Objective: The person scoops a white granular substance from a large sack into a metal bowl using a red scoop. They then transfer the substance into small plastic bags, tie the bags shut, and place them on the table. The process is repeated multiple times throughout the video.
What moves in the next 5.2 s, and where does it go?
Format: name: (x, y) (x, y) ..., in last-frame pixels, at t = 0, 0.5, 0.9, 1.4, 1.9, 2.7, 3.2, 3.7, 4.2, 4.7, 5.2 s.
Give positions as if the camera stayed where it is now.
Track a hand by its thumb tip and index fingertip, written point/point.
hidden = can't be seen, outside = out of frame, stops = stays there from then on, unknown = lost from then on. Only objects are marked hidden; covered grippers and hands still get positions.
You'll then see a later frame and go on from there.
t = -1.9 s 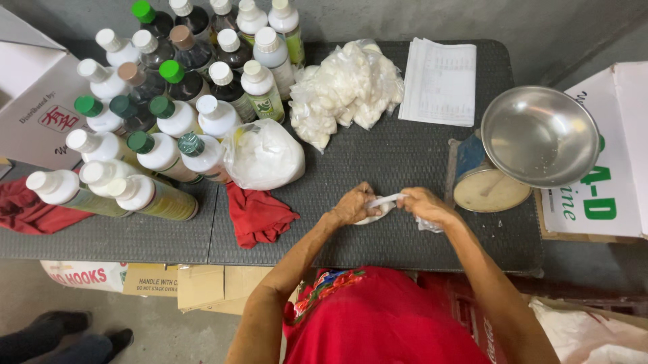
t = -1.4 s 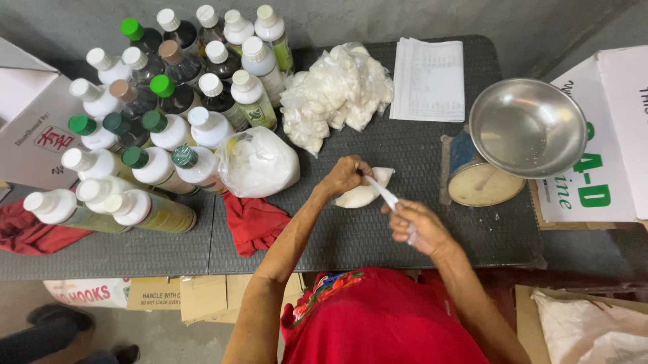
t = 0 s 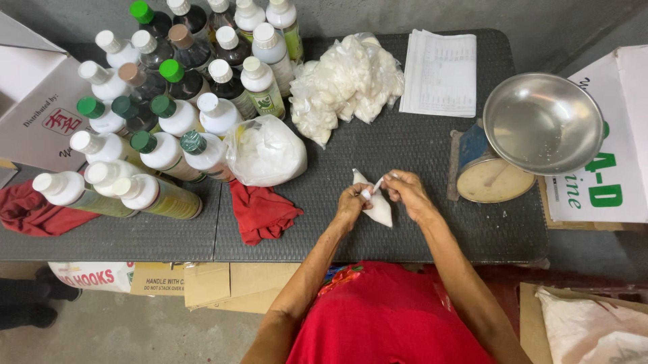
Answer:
small filled plastic bag of white granules: (374, 202) (360, 198) (364, 194) (359, 192) (354, 192) (336, 146) (303, 64) (305, 70) hidden hidden hidden
thin clear plastic bag: hidden hidden hidden hidden hidden hidden hidden (237, 152) (226, 144) (242, 151) (315, 187)
left hand: (368, 188)/(372, 189) (362, 193)/(367, 195) (366, 196)/(367, 192) (364, 195)/(369, 192) (366, 198)/(367, 195) (330, 173)/(321, 158) (271, 171)/(269, 163) (245, 153)/(237, 148) (215, 153)/(209, 147) (244, 184)/(238, 179) (276, 181)/(278, 161)
right hand: (386, 176)/(383, 184) (368, 205)/(370, 199) (373, 198)/(376, 196) (371, 195)/(372, 191) (368, 193)/(368, 190) (350, 125)/(349, 123) (323, 59)/(322, 57) (354, 109)/(355, 107) (263, 168)/(259, 163) (283, 143)/(273, 132) (334, 178)/(325, 167)

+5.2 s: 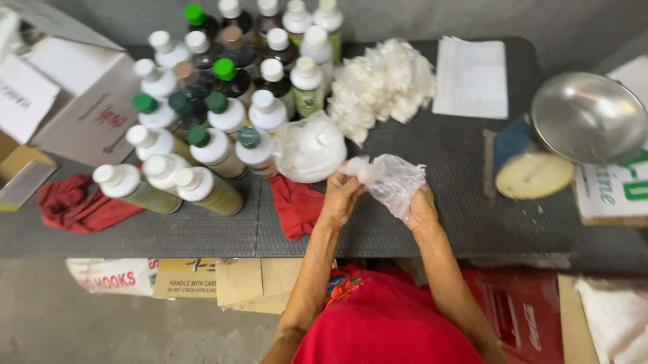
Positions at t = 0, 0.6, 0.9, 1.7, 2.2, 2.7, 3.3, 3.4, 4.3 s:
thin clear plastic bag: (391, 182) (490, 240) (598, 304) (595, 341) (586, 330) (608, 335) (596, 347) (587, 345) (584, 345)
left hand: (361, 173)/(360, 157) (498, 267)/(508, 261) (540, 307)/(550, 302) (562, 316)/(561, 311) (557, 301)/(571, 301) (594, 330)/(589, 299) (530, 308)/(540, 304) (535, 297)/(549, 296) (538, 292)/(553, 296)
right hand: (405, 175)/(396, 165) (527, 252)/(518, 242) (632, 318)/(622, 305) (623, 338)/(617, 337) (603, 361)/(614, 339) (618, 326)/(614, 323) outside (629, 363)/(616, 351) outside/(611, 347)

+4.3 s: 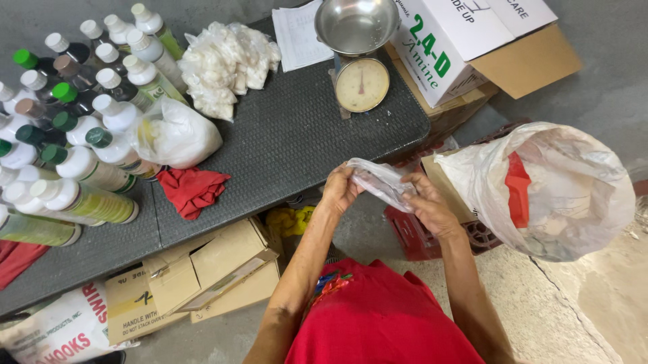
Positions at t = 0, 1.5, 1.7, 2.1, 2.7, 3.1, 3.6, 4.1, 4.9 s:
thin clear plastic bag: (383, 184) (386, 153) (378, 82) outside (359, 8) stops
red plastic scoop: (517, 188) (517, 188) (517, 188) (517, 188) (517, 188) (517, 188) (491, 162) (496, 176) (517, 172)
large white sack: (545, 189) (545, 189) (545, 189) (545, 189) (545, 189) (545, 189) (515, 179) (517, 161) (501, 162)
left hand: (352, 166)/(361, 163) (365, 156)/(367, 133) (358, 89)/(358, 67) (336, 13)/outside (356, 1)/outside (508, 61)/(512, 47) (564, 150)/(579, 141) (557, 117)/(566, 106) (541, 121)/(548, 108)
right hand: (402, 195)/(402, 177) (400, 166)/(398, 144) (391, 94)/(395, 69) (371, 11)/outside (415, 40)/(414, 30) (543, 187)/(544, 185) (491, 181)/(504, 178) (502, 189)/(513, 190) (516, 176)/(523, 184)

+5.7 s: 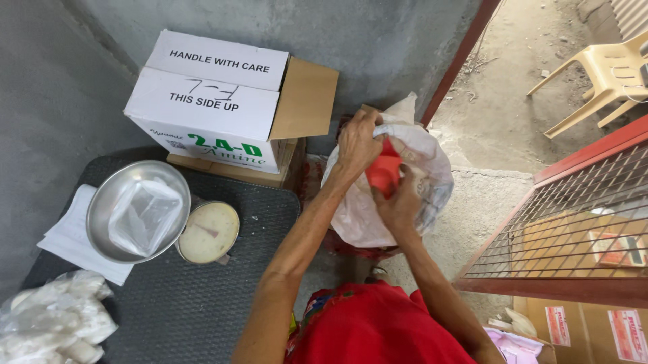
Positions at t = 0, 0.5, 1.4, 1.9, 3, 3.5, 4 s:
red plastic scoop: (385, 170) (375, 163) (378, 165) (384, 158) (387, 169) (408, 159) (412, 165)
large white sack: (390, 180) (386, 175) (378, 175) (381, 175) (383, 175) (391, 169) (399, 173)
left hand: (385, 131)/(380, 120) (381, 129)/(376, 117) (368, 129)/(377, 111) (374, 122)/(380, 112) (373, 158)/(359, 109) (346, 201)/(341, 198) (351, 198)/(345, 185)
right hand: (371, 184)/(398, 162) (369, 179)/(390, 151) (372, 181)/(397, 163) (378, 177)/(408, 155) (396, 195)/(409, 176) (422, 174)/(415, 167) (425, 171)/(421, 166)

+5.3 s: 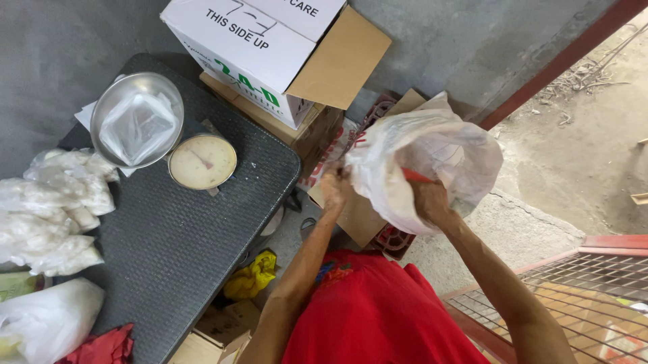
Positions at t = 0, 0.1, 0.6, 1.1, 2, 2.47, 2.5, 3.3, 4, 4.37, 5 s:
thin clear plastic bag: (138, 126) (138, 126) (138, 126) (138, 126) (138, 126) (138, 126) (138, 126) (138, 126) (152, 123) (157, 125) (154, 120)
red plastic scoop: (415, 178) (414, 178) (410, 179) (424, 182) (431, 161) (437, 167) (437, 164) (339, 123) (177, 121) (154, 111) (136, 99)
large white sack: (425, 167) (432, 170) (419, 168) (424, 168) (423, 172) (422, 163) (423, 161) (389, 169) stops
left hand: (348, 167)/(344, 164) (357, 168)/(353, 168) (325, 178)/(322, 171) (333, 180)/(322, 164) (369, 179)/(364, 147) (358, 158)/(348, 138) (358, 157)/(349, 136) (270, 168)/(273, 153) (137, 122)/(131, 111) (134, 114)/(136, 108) (126, 112)/(128, 105)
right hand: (412, 194)/(408, 184) (412, 191)/(411, 180) (412, 191)/(416, 179) (434, 201)/(436, 197) (439, 180)/(447, 174) (456, 201)/(465, 196) (457, 200)/(466, 195) (369, 148)/(371, 130) (201, 126)/(205, 113) (170, 101)/(159, 95) (146, 93)/(150, 97)

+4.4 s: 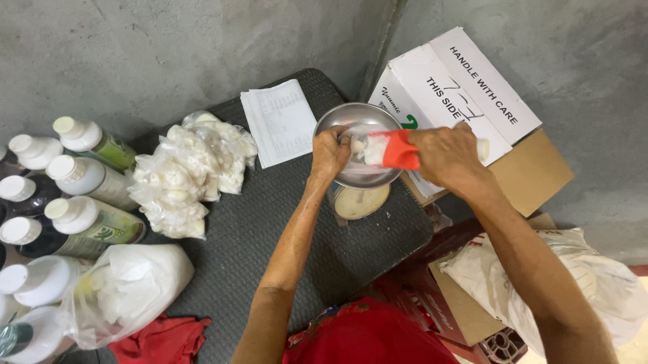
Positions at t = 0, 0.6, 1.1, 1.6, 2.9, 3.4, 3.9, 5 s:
thin clear plastic bag: (356, 152) (356, 146) (357, 143) (367, 137) stops
red plastic scoop: (397, 150) (387, 132) (395, 132) (532, 210) (534, 296) (545, 293) (558, 289) (594, 301)
large white sack: (562, 293) (562, 293) (562, 293) (562, 293) (569, 293) (593, 298) (585, 294) (581, 312)
left hand: (347, 134)/(347, 129) (340, 129)/(340, 122) (344, 132)/(337, 116) (345, 149)/(343, 134) (452, 280)/(444, 259) (481, 277)/(482, 265) (465, 273)/(459, 261) (492, 276)/(480, 251)
right hand: (425, 152)/(412, 140) (405, 134)/(402, 138) (425, 146)/(416, 130) (567, 251)/(570, 238) (552, 314)/(548, 305) (523, 297)/(517, 287) (560, 310)/(559, 302) (617, 339)/(621, 333)

